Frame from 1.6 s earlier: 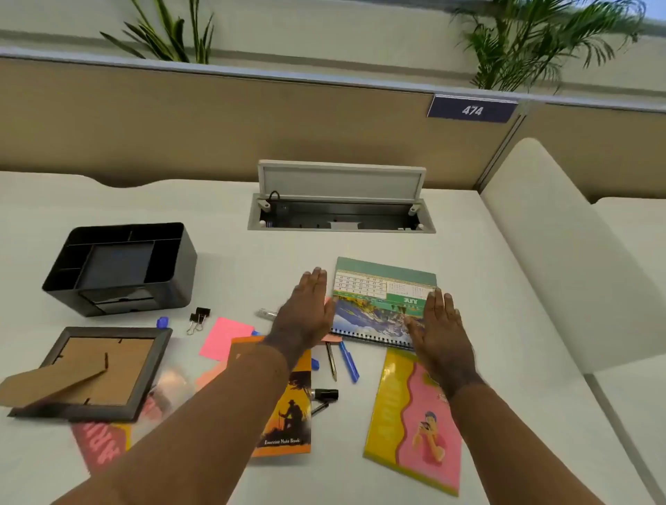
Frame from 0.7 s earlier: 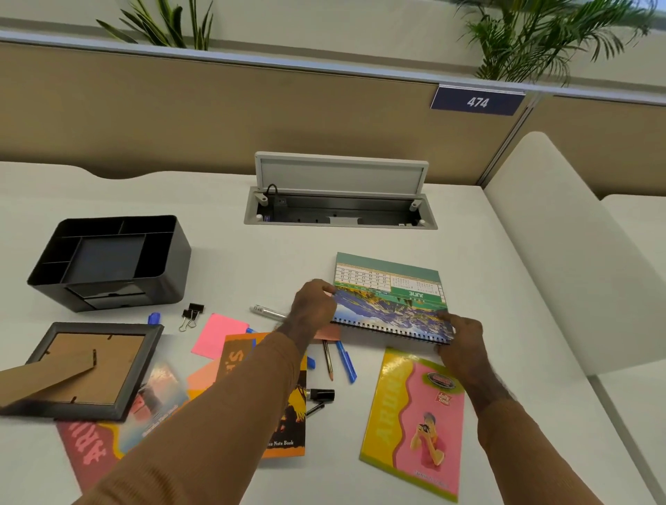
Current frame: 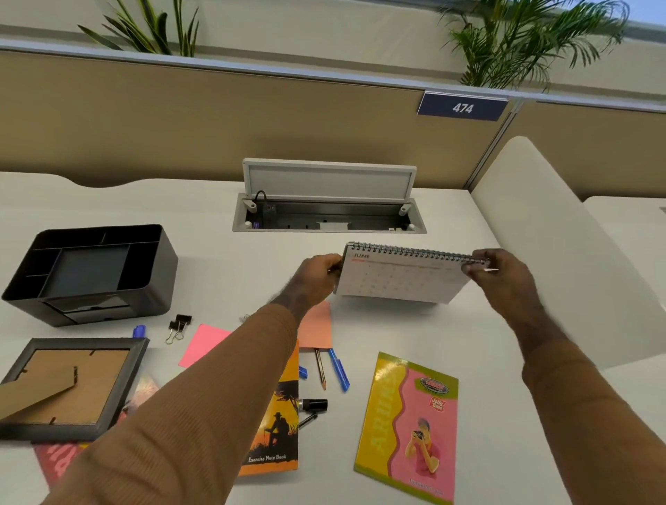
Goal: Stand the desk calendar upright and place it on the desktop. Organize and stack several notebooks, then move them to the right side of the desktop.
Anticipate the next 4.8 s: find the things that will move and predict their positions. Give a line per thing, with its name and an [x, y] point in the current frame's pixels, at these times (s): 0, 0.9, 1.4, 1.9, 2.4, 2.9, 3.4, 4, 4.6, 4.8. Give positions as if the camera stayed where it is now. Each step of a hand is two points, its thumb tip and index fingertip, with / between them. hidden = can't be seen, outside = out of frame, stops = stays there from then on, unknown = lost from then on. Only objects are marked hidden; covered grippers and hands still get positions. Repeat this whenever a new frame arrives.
yellow and pink notebook: [409, 426] [409, 426] [409, 426] [409, 426] [409, 426] [409, 426] [409, 415] [408, 411] [253, 399] [212, 391]
orange notebook with silhouette cover: [273, 416] [273, 416] [273, 416] [273, 416] [273, 416] [273, 416] [273, 416] [273, 416] [273, 416] [283, 405]
left hand: [338, 270]/[349, 267] [338, 259]/[348, 258] [341, 247]/[349, 253] [340, 249]/[349, 253] [325, 259]/[327, 245] [269, 342]/[255, 296] [221, 401]/[204, 350] [219, 404]/[213, 357] [197, 413]/[206, 389] [153, 409]/[160, 388]
right hand: [466, 266]/[474, 257] [461, 274]/[463, 271] [469, 275]/[467, 267] [467, 282]/[468, 275] [469, 293]/[497, 274] [424, 383]/[466, 351] [388, 441]/[464, 421] [429, 420]/[429, 414] [313, 396]/[293, 405] [277, 428]/[307, 406]

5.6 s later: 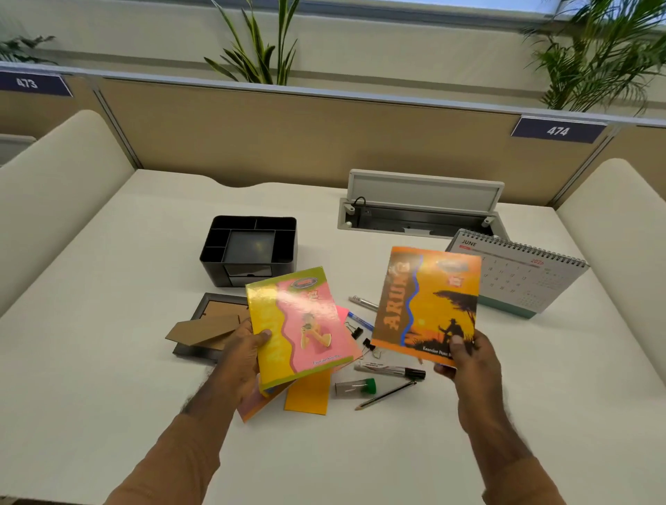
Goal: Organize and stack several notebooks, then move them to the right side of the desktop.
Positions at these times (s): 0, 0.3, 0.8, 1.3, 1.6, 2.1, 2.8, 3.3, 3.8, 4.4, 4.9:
yellow and pink notebook: [299, 328] [291, 341] [272, 342] [259, 393] [178, 310] [162, 317] [192, 309] [248, 309] hidden hidden hidden
orange notebook with silhouette cover: [428, 304] [345, 316] [320, 327] [284, 332] [236, 316] [222, 321] [248, 318] [267, 330] [285, 278] [328, 284] [438, 299]
maroon and teal notebook with ship cover: [255, 401] [255, 401] [255, 401] [255, 401] [264, 378] [264, 375] [359, 338] [318, 323] [306, 332] [341, 349] [448, 355]
left hand: [270, 331]/[271, 316] [286, 333]/[291, 318] [282, 332]/[290, 320] [248, 338]/[258, 323] [201, 332]/[208, 317] [183, 337]/[191, 318] [209, 326]/[216, 309] [259, 331]/[270, 317] [276, 322]/[283, 317] [314, 328]/[321, 323] [404, 339]/[407, 340]
right hand: [457, 335]/[455, 326] [383, 334]/[379, 322] [353, 337]/[351, 332] [338, 329]/[339, 317] [303, 369]/[310, 347] [302, 359]/[297, 361] [414, 336]/[404, 339] [371, 340]/[358, 333] [351, 354]/[354, 349] [385, 353]/[379, 338] [489, 371]/[483, 350]

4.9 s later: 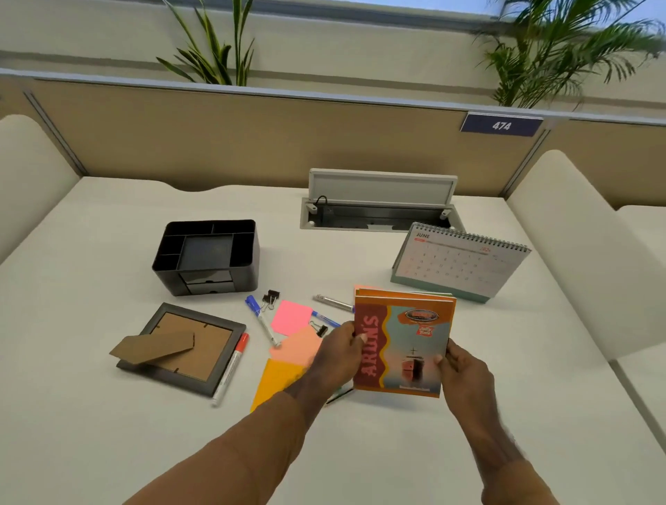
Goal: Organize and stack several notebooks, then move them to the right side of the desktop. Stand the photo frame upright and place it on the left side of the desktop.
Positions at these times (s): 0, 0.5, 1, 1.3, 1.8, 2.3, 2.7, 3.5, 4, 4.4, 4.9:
maroon and teal notebook with ship cover: [403, 345] [481, 345] [485, 351] [479, 349] [486, 375] [492, 380] [488, 378] [470, 365] stops
left hand: [363, 333]/[368, 334] [438, 334]/[445, 327] [445, 340]/[451, 330] [438, 339]/[450, 335] [447, 378]/[450, 381] [456, 381]/[452, 379] [457, 380]/[452, 378] [320, 353]/[312, 319] [223, 362]/[209, 333] [178, 375]/[159, 342] [174, 394]/[165, 370]
right hand: [443, 356]/[438, 337] [513, 377]/[514, 348] [503, 383]/[506, 357] [510, 376]/[500, 354] [525, 377]/[512, 386] [525, 382]/[518, 391] [525, 381]/[527, 368] [358, 342]/[378, 309] [255, 343]/[273, 305] [209, 348]/[221, 310] [216, 335]/[218, 316]

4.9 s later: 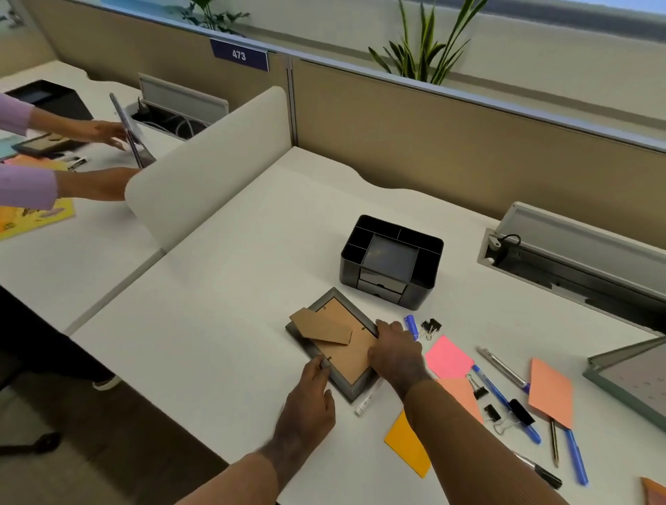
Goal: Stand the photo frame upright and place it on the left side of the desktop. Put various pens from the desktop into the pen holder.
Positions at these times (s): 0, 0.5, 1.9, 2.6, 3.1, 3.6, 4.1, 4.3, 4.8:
dark photo frame: [338, 342] [335, 337] [269, 274] [263, 278] stops
black-capped marker: [536, 470] [536, 470] [536, 470] [536, 470] [536, 470] [536, 470] [536, 470] [536, 470] [508, 451]
left hand: [330, 384]/[326, 355] [307, 385]/[313, 353] [244, 291]/[243, 283] [237, 293]/[236, 284] [238, 298]/[220, 276] [247, 330]/[216, 304] [381, 404]/[367, 357] [409, 420]/[397, 371] [433, 428]/[424, 377]
right hand: [375, 344]/[379, 323] [363, 334]/[369, 323] [296, 284]/[298, 260] [291, 289]/[300, 263] [298, 293]/[311, 266] [355, 338]/[365, 307] [461, 433]/[481, 388] [516, 465]/[540, 423] [521, 482]/[519, 461]

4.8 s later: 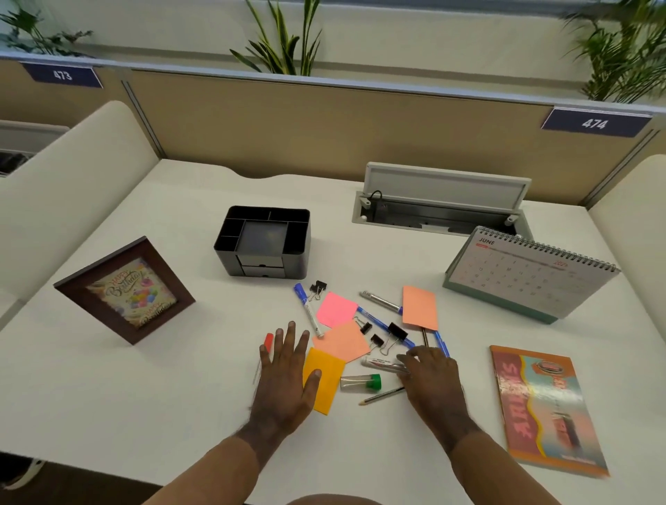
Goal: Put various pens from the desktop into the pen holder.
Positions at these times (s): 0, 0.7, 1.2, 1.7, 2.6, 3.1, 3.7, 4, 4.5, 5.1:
black-capped marker: [391, 365] [368, 322] [219, 240] [222, 243] stops
red-capped marker: [263, 356] [263, 356] [263, 356] [263, 356] [258, 377] [260, 321] [197, 224] [208, 232] [217, 243] [214, 237]
blue-capped marker: [308, 310] [308, 310] [308, 310] [308, 310] [308, 310] [308, 310] [309, 304] [307, 306] [323, 287] [293, 272]
left hand: [316, 368]/[304, 330] [330, 334]/[336, 319] [206, 240]/[205, 234] [216, 236]/[221, 239] [278, 336]/[271, 324] [255, 295]/[256, 291] [182, 212]/[179, 205] [207, 221]/[206, 215] [213, 234]/[218, 233] [255, 252]/[262, 243]
right hand: [404, 385]/[401, 370] [358, 330]/[365, 320] [388, 325]/[388, 312] [397, 334]/[394, 325] [357, 354]/[351, 341] [344, 344]/[338, 332] [314, 331]/[310, 317] [321, 325]/[312, 319] [328, 311]/[326, 296] [315, 287]/[309, 278]

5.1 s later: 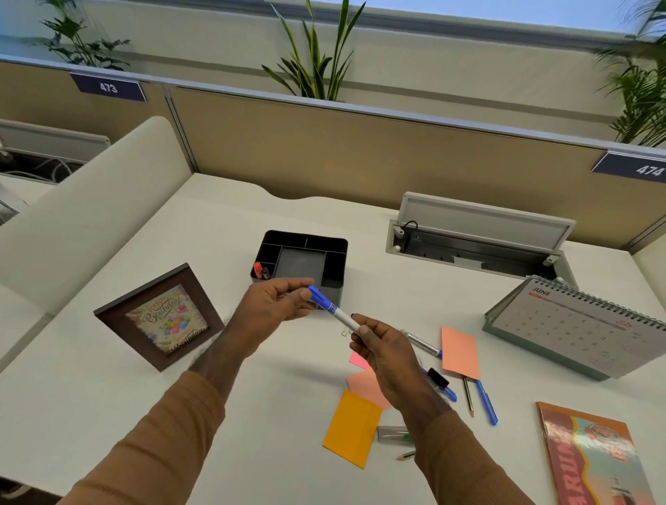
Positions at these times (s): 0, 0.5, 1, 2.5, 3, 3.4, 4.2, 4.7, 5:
blue-capped marker: [336, 310] [247, 240] [249, 261] [251, 269] stops
silver pen with blue cap: [423, 344] [423, 344] [423, 344] [411, 311] [351, 283] [252, 251] [258, 258] [262, 262] [262, 262]
blue ballpoint pen: [486, 402] [486, 402] [486, 402] [486, 402] [486, 402] [486, 402] [485, 396] [494, 412] [451, 388]
left hand: [304, 292]/[312, 282] [226, 227]/[226, 217] [241, 256]/[243, 248] [324, 304]/[333, 289] [318, 278]/[321, 270] [236, 233]/[237, 225] [262, 256]/[261, 258] [311, 296]/[322, 281] [398, 397]/[406, 390]
right hand: [360, 330]/[353, 319] [437, 358]/[428, 342] [485, 400]/[482, 375] [405, 316]/[407, 308] [397, 331]/[403, 309] [491, 358]/[491, 344] [490, 407]/[485, 411] [500, 436]/[491, 413] [434, 412]/[430, 396]

